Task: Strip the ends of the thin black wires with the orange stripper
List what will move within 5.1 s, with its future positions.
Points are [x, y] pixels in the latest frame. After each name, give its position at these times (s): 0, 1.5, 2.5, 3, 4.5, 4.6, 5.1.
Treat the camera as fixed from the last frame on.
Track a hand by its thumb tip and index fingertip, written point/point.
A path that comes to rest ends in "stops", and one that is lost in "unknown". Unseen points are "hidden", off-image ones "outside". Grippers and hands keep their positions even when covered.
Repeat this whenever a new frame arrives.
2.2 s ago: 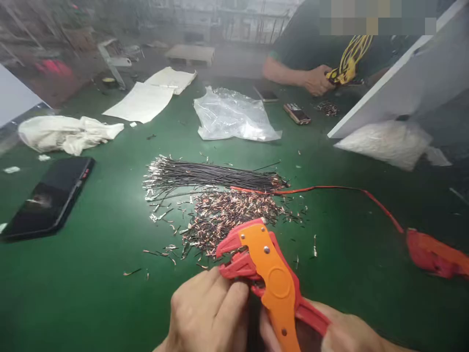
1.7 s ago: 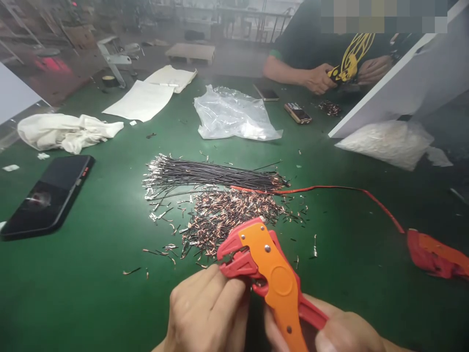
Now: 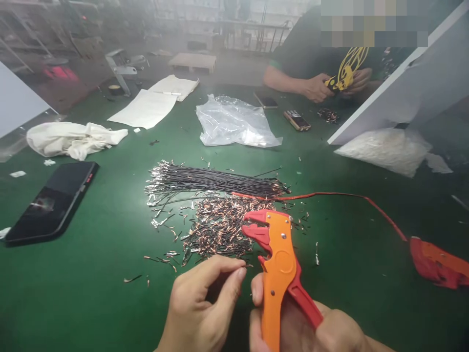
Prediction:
orange and red wire stripper: [281, 265] [278, 273] [282, 266] [288, 260] [291, 258] [298, 258] [308, 257]
short thin black wire: [247, 266] [250, 275] [243, 256] [255, 282] [256, 277] [250, 277] [233, 261]
left hand: [237, 271]/[244, 273] [247, 286]/[262, 284] [230, 267]/[240, 263] [235, 284]/[246, 281] [235, 281]/[245, 274] [233, 277]/[244, 273] [220, 266]/[226, 271]
right hand: outside/[261, 302] [295, 289]/[290, 343] [319, 326]/[267, 313] [334, 328]/[265, 299] [331, 334]/[264, 275] [331, 330]/[265, 271] [348, 337]/[271, 267]

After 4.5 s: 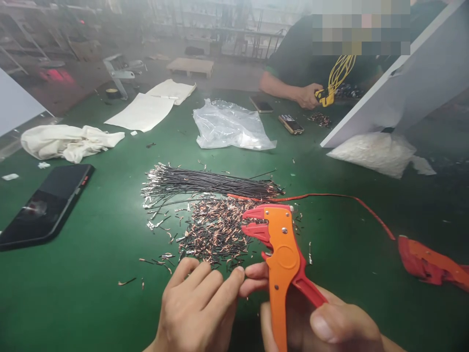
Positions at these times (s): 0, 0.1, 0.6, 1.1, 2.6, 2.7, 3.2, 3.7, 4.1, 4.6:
orange and red wire stripper: [284, 258] [291, 258] [300, 256] [287, 274] [280, 290] [278, 290] [278, 287] [279, 286] [279, 283] [275, 287]
short thin black wire: [251, 278] [245, 278] [228, 262] [219, 260] [212, 273] [212, 274] [214, 275] [224, 274] [225, 270] [224, 268]
left hand: [230, 282]/[240, 275] [228, 278]/[239, 274] [215, 267]/[221, 272] [194, 271]/[204, 269] [189, 275]/[194, 291] [189, 277]/[196, 288] [192, 277]/[200, 288] [216, 278]/[213, 298] [216, 270]/[216, 289] [216, 266]/[213, 287]
right hand: [322, 331]/[258, 276] [322, 327]/[259, 271] [337, 333]/[265, 267] outside/[255, 304] outside/[254, 333] outside/[252, 328] outside/[270, 344] outside/[281, 348] outside/[287, 349] outside/[277, 349]

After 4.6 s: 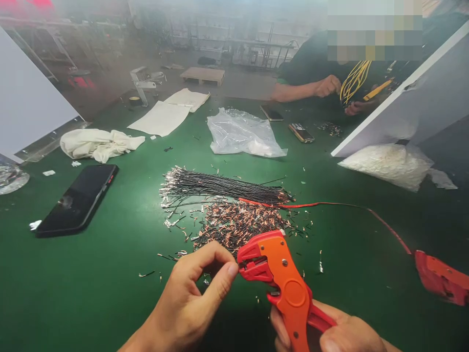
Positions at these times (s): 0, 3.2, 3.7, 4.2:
left hand: [235, 262]/[231, 282] [225, 265]/[224, 282] stops

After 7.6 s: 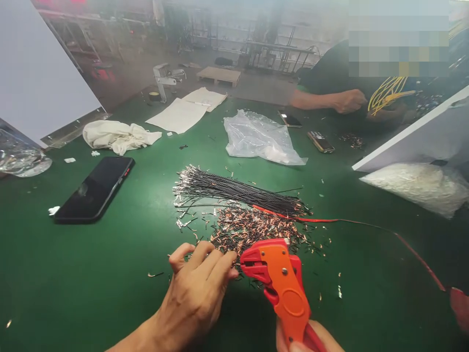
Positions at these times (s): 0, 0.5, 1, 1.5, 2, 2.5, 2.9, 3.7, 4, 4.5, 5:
short thin black wire: [240, 264] [241, 261] hidden hidden hidden hidden [253, 270] [253, 276] [252, 278] [259, 285] hidden
left hand: [224, 261]/[239, 259] [226, 255]/[234, 256] [227, 257]/[233, 261] [220, 252]/[230, 263] [224, 257]/[234, 261] [226, 265]/[237, 264] [229, 273]/[241, 269] [235, 281]/[245, 274] [239, 284]/[246, 276] [249, 311]/[252, 290] [226, 266]/[234, 265]

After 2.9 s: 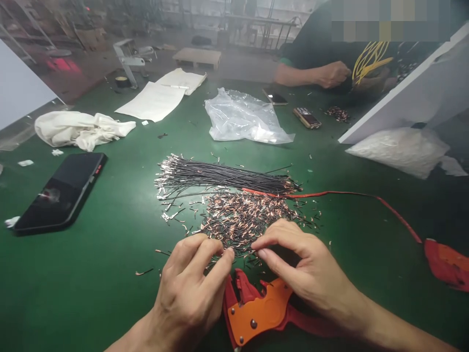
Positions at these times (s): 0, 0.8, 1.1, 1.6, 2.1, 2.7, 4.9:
orange and red wire stripper: [271, 311] [271, 311] [271, 311] [271, 311] [271, 311] [289, 279] hidden
short thin black wire: [244, 253] [244, 259] [243, 261] [250, 267] hidden hidden [229, 261]
left hand: [220, 260]/[232, 254] [225, 267]/[236, 258] [230, 269]/[238, 261] [240, 296]/[245, 273] [215, 253]/[223, 251] [207, 248]/[215, 255] [198, 271]/[220, 265]
right hand: [264, 249]/[253, 256] [262, 261]/[256, 266] [263, 265]/[256, 270] [264, 264]/[258, 271] [277, 291]/[259, 256] [334, 314]/[301, 261] unknown

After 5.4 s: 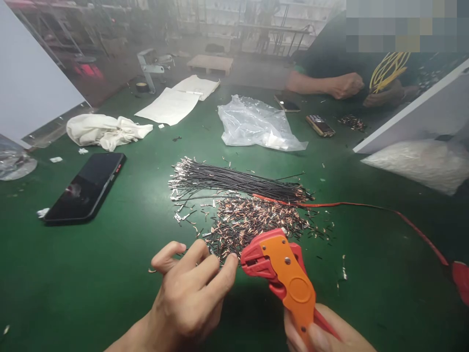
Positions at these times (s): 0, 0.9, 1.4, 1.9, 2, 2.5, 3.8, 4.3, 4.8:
orange and red wire stripper: hidden [317, 259] [313, 258] [334, 239] [332, 238] [314, 244] [297, 264] [286, 277] [288, 287]
short thin black wire: [241, 262] [270, 294] [270, 306] [262, 290] [260, 281] hidden hidden [263, 278] hidden
left hand: [217, 265]/[233, 263] [242, 298]/[256, 290] [257, 305]/[261, 304] [239, 288]/[249, 287] [234, 284]/[248, 281] [222, 267]/[242, 259] unknown

